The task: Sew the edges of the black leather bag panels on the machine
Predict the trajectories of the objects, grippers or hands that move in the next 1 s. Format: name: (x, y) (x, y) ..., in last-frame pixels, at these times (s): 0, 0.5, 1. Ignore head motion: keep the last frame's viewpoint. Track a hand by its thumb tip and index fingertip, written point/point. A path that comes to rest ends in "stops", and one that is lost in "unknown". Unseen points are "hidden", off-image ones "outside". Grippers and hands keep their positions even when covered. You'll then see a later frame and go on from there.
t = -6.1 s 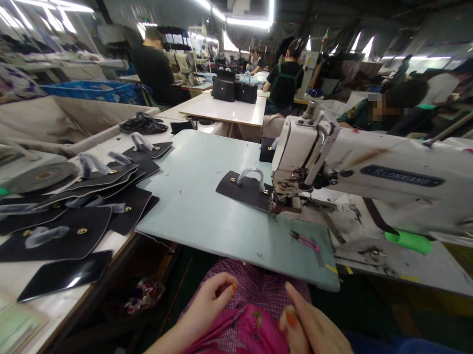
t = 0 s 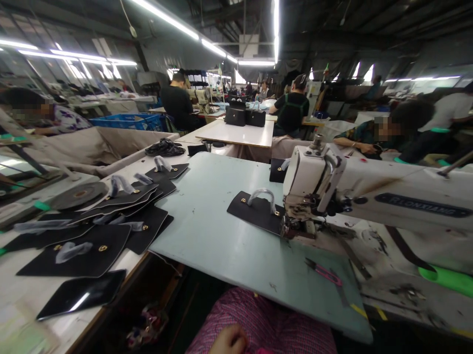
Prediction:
left hand: (247, 342)/(246, 348) (243, 342)/(246, 348) (249, 317)/(252, 323)

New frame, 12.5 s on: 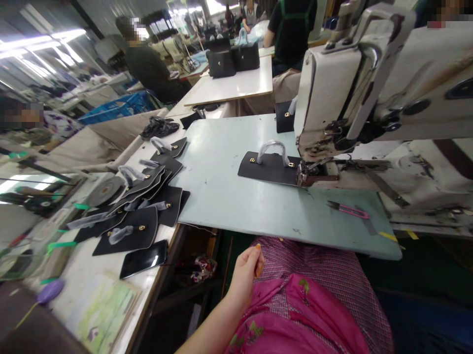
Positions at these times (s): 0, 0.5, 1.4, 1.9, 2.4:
left hand: (260, 246)/(260, 264) (259, 246)/(260, 264) (283, 263)/(284, 265) (277, 259)/(276, 269) (253, 248)/(248, 268)

